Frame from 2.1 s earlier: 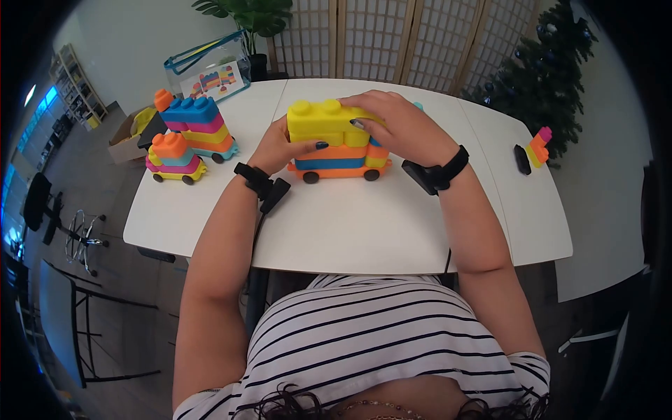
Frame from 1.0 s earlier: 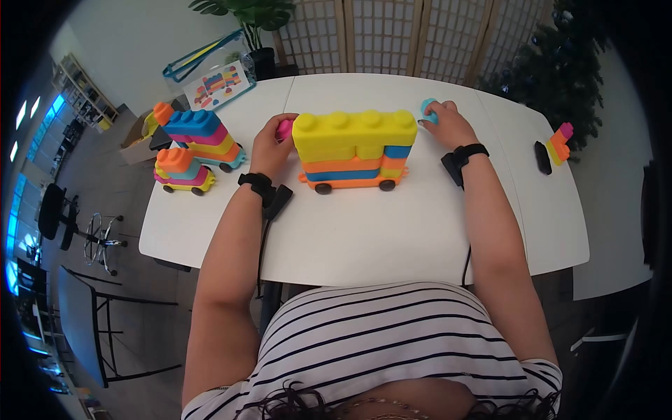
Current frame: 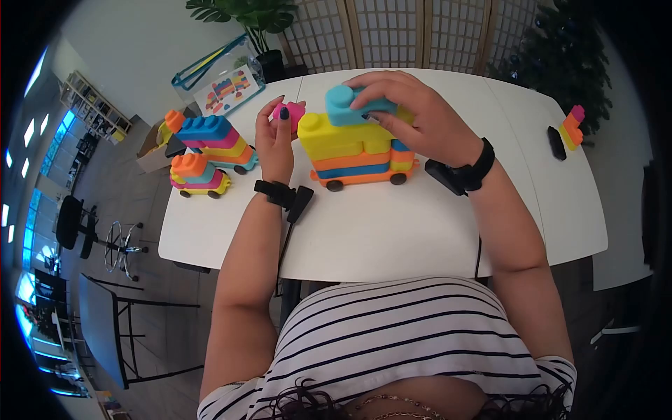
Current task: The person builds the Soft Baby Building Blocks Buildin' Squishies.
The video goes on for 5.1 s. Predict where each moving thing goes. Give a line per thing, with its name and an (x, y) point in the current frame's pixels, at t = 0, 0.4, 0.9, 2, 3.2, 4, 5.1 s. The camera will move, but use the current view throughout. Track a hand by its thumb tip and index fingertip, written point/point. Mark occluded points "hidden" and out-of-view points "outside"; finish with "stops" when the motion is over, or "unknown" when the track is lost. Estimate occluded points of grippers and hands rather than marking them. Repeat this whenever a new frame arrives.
yellow block wagon with orange base: (356, 151) (356, 151) (356, 151) (357, 150) (494, 118) stops
light blue two-stud block: (355, 105) (352, 110) (332, 101) (358, 106) (502, 92) stops
pink single-stud block: (291, 115) (274, 121) (351, 118) (407, 102) (529, 96) stops
blue-topped block wagon with teal base: (215, 142) (215, 142) (215, 142) (224, 143) (272, 142) (351, 115) (359, 113)
small orange-topped block wagon with yellow base: (197, 175) (197, 175) (197, 175) (197, 175) (197, 175) (253, 156) (283, 141)
left hand: (286, 108)/(282, 95) (259, 120)/(252, 102) (347, 152)/(278, 81) (201, 119)/(185, 113) (181, 135)/(160, 142) (244, 162)/(232, 122) (285, 138)/(266, 116)
right hand: (377, 113)/(363, 103) (371, 123)/(355, 104) (364, 144)/(356, 130) (407, 120)/(403, 87) (339, 132)/(317, 100) (397, 98)/(376, 70) (402, 100)/(385, 70)

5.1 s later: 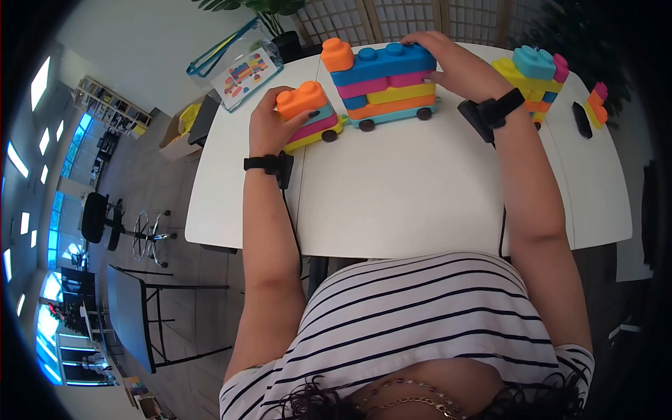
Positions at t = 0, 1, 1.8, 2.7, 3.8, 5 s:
yellow block wagon with orange base: (528, 88) (491, 87) (489, 84) (496, 85) (495, 71) (488, 72)
light blue two-stud block: (533, 63) (489, 41) (489, 41) (504, 46) (500, 36) (491, 33)
pink single-stud block: (561, 68) (537, 52) (538, 53) (528, 48) (533, 55) (518, 54)
blue-topped block wagon with teal base: (385, 84) (395, 80) (396, 82) (395, 82) (406, 47) (411, 45)
small orange-topped block wagon with yellow base: (309, 117) (333, 118) (333, 118) (305, 120) (347, 84) (357, 81)
left hand: (311, 113)/(289, 92) (328, 53)/(318, 43) (331, 52)/(320, 41) (294, 106)/(282, 87) (342, 95)/(330, 79) (353, 92)/(341, 81)
right hand: (428, 71)/(408, 40) (458, 56)/(473, 47) (459, 53)/(475, 46) (506, 70)/(501, 43) (513, 79)/(516, 69) (491, 85)/(511, 78)

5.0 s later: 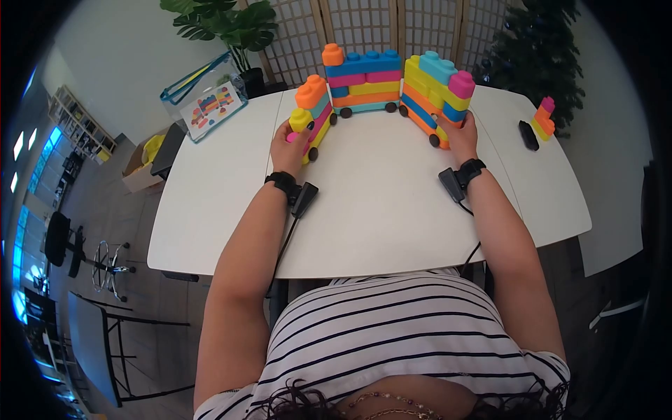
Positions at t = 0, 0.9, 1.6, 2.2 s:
left hand: (309, 127)/(299, 117) (293, 118)/(286, 111) (243, 118)/(261, 112) (243, 118)/(264, 113)
right hand: (435, 114)/(454, 106) (440, 110)/(457, 100) (487, 102)/(474, 97) (486, 101)/(471, 97)

